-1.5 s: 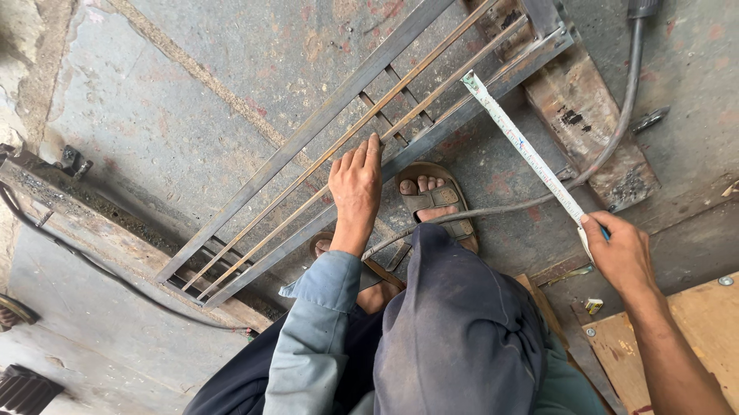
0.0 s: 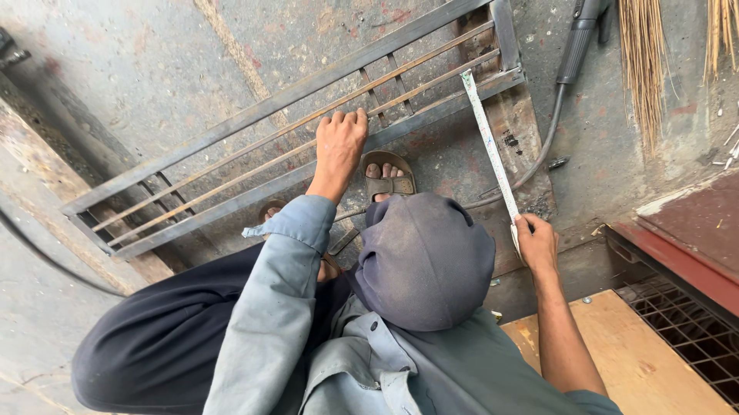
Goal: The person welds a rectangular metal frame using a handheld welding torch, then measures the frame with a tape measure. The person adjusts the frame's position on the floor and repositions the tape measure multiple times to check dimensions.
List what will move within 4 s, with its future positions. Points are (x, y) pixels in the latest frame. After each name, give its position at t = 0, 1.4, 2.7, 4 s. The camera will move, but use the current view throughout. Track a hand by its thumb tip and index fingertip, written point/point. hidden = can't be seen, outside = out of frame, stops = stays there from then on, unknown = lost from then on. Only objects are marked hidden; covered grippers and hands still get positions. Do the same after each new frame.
tape measure with blue and white case: (520, 232) (521, 234) (522, 219) (517, 209)
thin rusty metal rod: (294, 126) (294, 126) (309, 130) (311, 133)
left hand: (356, 128)/(357, 109) (357, 127)/(360, 106) (370, 96)/(377, 71) (375, 86)/(382, 68)
right hand: (517, 218)/(519, 217) (519, 218)/(520, 218) (520, 202)/(522, 203) (515, 189)/(517, 191)

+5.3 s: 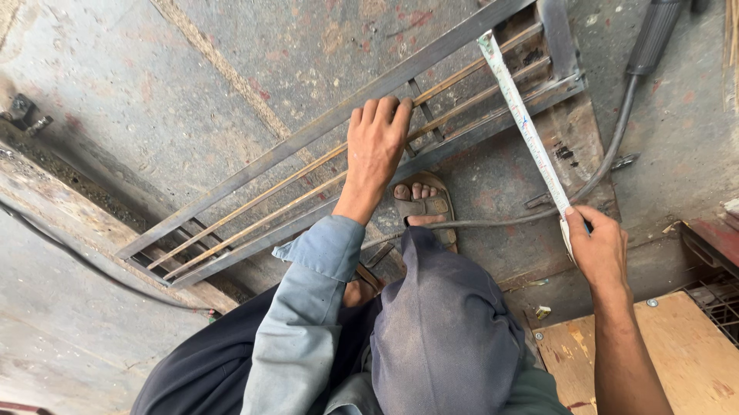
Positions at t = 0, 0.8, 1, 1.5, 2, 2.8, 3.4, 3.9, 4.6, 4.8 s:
tape measure with blue and white case: (573, 231) (572, 231) (572, 236) (582, 241) (571, 230) (534, 182) (532, 188) (533, 191) (529, 198) (529, 199)
thin rusty metal rod: (338, 151) (331, 160) (330, 160) (332, 161) (338, 143) (333, 138) (336, 137) stops
left hand: (401, 117)/(406, 97) (401, 128)/(408, 102) (400, 126)/(408, 102) (403, 127)/(409, 105) (423, 103)/(423, 78) (427, 92)/(431, 66) (427, 94)/(437, 64) (428, 91)/(440, 59) stops
right hand: (569, 210)/(573, 207) (568, 213)/(572, 209) (564, 213)/(565, 210) (566, 213)/(558, 220) (557, 207)/(552, 213) (525, 165)/(527, 170) (524, 171)/(528, 176) (522, 173)/(526, 179) (518, 180)/(520, 188) (518, 181)/(521, 188)

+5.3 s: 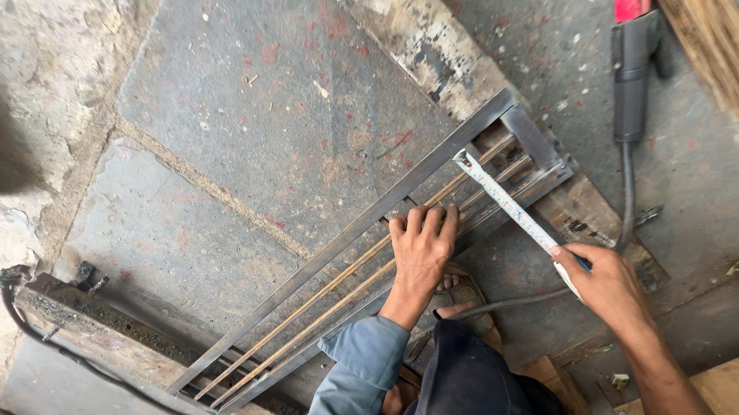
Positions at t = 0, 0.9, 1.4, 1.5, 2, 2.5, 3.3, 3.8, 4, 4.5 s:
tape measure with blue and white case: (570, 269) (584, 281) (585, 283) (584, 284) (598, 291) (599, 296) (596, 290) (596, 289) (596, 288) (695, 214)
thin rusty metal rod: (368, 282) (370, 275) (371, 276) (370, 276) (371, 271) (372, 273) (372, 270) (372, 269) (372, 267) (363, 270)
left hand: (458, 217)/(451, 201) (445, 223)/(447, 214) (446, 223)/(448, 206) (445, 224)/(448, 206) (443, 221)/(447, 203) (444, 224)/(446, 207) (444, 222)/(446, 206) (445, 219)/(446, 204) (445, 219)/(446, 204) (450, 212)/(450, 211)
right hand: (555, 251)/(559, 252) (570, 269)/(574, 269) (569, 267)/(575, 263) (568, 267)/(574, 263) (582, 276)/(588, 271) (585, 279)/(593, 274) (578, 275)/(586, 271) (580, 275)/(586, 272) (583, 276)/(588, 272) (695, 197)/(699, 197)

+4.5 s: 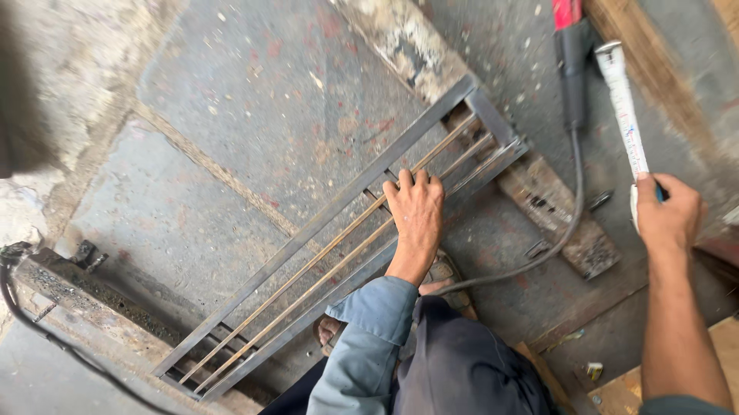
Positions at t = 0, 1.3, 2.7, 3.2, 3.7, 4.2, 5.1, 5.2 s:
tape measure with blue and white case: (648, 198) (657, 173) (657, 173) (657, 173) (657, 173) (657, 173) (650, 175) (673, 168)
red and black welding electrode holder: (572, 58) (601, 44) (615, 91) stops
thin rusty metal rod: (350, 256) (358, 228) (361, 247) (369, 237) (370, 231) (367, 228) (344, 271) (345, 270)
left hand: (429, 192)/(429, 191) (434, 172)/(433, 176) (406, 240)/(400, 223) (340, 291)/(324, 288) (345, 287)/(335, 289) (334, 288)/(322, 287) (392, 243)/(387, 235) (416, 238)/(411, 231)
right hand: (646, 183)/(649, 184) (582, 79)/(607, 62) (474, 173)/(455, 158) (482, 175)/(473, 170) (480, 182)/(475, 178) (473, 185)/(464, 177) (601, 177)/(656, 134) (641, 186)/(696, 147)

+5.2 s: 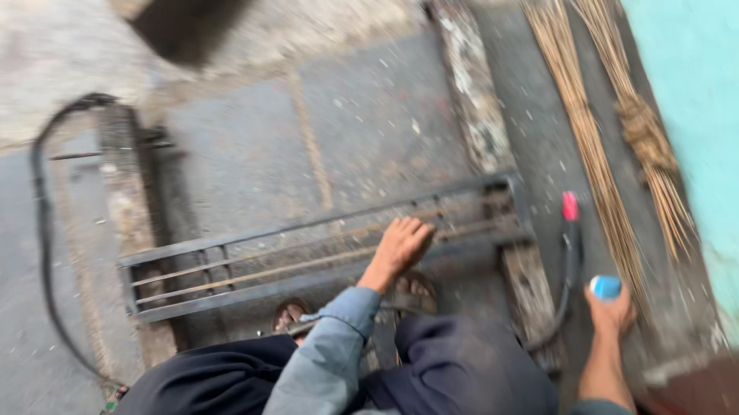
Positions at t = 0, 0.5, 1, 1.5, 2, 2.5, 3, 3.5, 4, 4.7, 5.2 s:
tape measure with blue and white case: (605, 288) (512, 267) (532, 355) (532, 318) (530, 316) (529, 320) (531, 321) (533, 324) stops
thin rusty metal rod: (318, 242) (318, 242) (340, 230) (337, 227) (344, 226) stops
thin rusty metal rod: (323, 262) (345, 253) stops
left hand: (431, 238)/(430, 231) (520, 251)/(510, 236) (493, 216)/(492, 197) (469, 203)/(476, 190) (476, 198)/(482, 187) (477, 196)/(485, 185) (477, 192)/(490, 180) (476, 193)/(500, 174) (473, 194)/(500, 175) (471, 193)/(499, 174) (479, 194)/(485, 184)
right hand: (585, 286)/(625, 277) (506, 271)/(509, 256) (534, 335)/(538, 336) (532, 295)/(531, 298) (529, 289)/(528, 293) (525, 290)/(522, 295) (524, 290)/(520, 296) (524, 290)/(519, 298) (523, 293)/(516, 303) (530, 289)/(527, 296) (529, 292)/(523, 299)

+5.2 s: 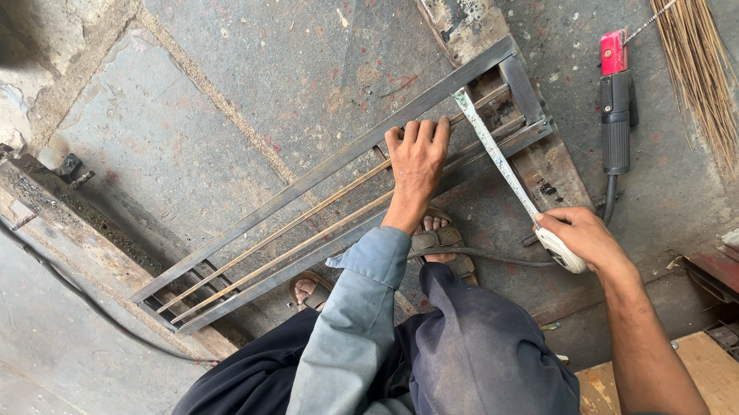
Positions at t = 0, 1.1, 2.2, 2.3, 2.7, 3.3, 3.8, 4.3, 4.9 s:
right hand: (539, 219)/(536, 225) (538, 218)/(534, 226) (536, 219)/(532, 229) (536, 219)/(531, 229) (540, 220)/(535, 229) (539, 218)/(535, 227) (539, 217)/(535, 227) (539, 217)/(534, 228) (558, 224)/(555, 223)

